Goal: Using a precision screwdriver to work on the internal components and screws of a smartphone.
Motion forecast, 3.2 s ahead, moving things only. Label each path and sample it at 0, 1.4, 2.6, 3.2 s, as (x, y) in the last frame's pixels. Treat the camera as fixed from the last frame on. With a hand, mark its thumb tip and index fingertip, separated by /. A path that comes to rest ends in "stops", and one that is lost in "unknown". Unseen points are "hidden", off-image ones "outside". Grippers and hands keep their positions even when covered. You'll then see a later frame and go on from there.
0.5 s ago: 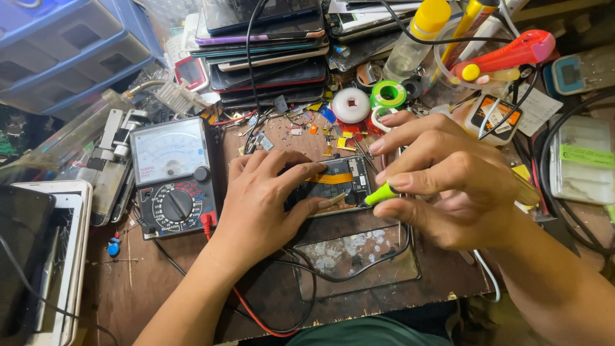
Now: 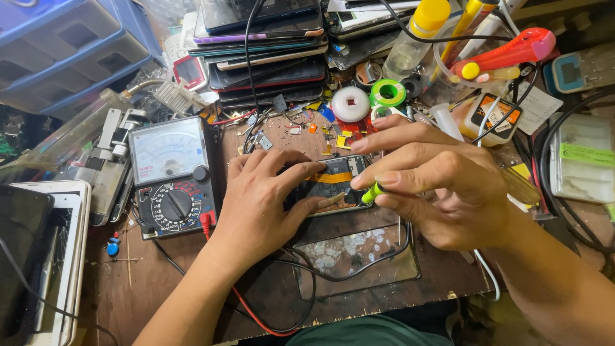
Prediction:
green precision screwdriver: (372, 193) (372, 191) (371, 199) (403, 182)
right hand: (377, 198)/(392, 186) (375, 200)/(392, 185) (371, 210)/(389, 198) (409, 196)/(422, 167)

